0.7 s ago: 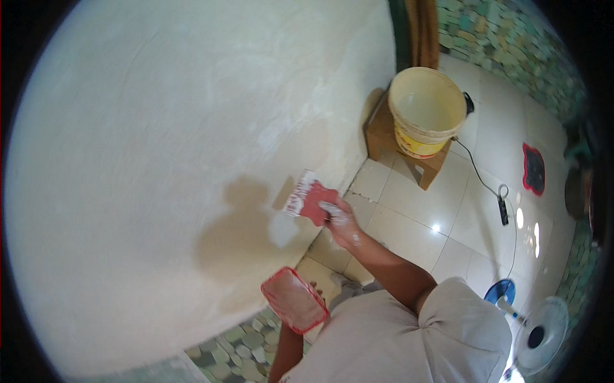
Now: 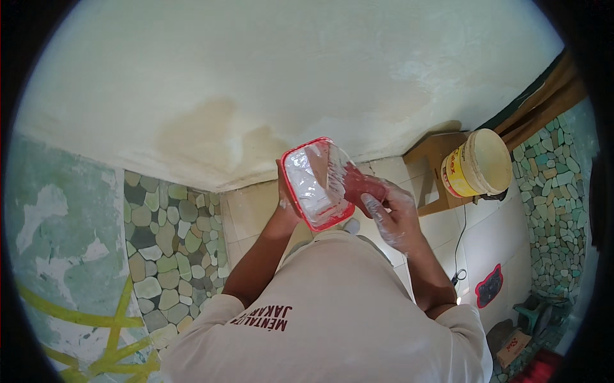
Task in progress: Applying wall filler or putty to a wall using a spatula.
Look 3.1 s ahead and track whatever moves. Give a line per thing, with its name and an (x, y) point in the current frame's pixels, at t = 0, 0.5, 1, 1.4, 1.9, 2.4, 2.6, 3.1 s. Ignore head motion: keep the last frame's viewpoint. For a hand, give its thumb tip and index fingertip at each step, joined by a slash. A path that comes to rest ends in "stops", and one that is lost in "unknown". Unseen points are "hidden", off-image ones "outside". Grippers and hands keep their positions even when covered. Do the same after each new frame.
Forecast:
red plastic putty spatula: (353, 182) (265, 245) (311, 255) (402, 265) (446, 263) (454, 262) stops
red rectangular tub of white filler: (317, 184) (271, 228) (301, 242) (369, 243) (416, 246) (420, 241) (420, 239) (413, 229)
left hand: (281, 165)/(319, 151) (227, 217)/(267, 199) (253, 220)/(297, 210) (327, 214)/(362, 212) (389, 214)/(413, 218) (389, 222)/(415, 201) (380, 233)/(413, 199) (377, 234)/(407, 201)
right hand: (366, 196)/(362, 183) (283, 258)/(276, 246) (326, 269)/(319, 255) (416, 279)/(415, 269) (455, 276)/(457, 267) (460, 277)/(457, 270) (458, 279)/(454, 272) (459, 284)/(456, 274)

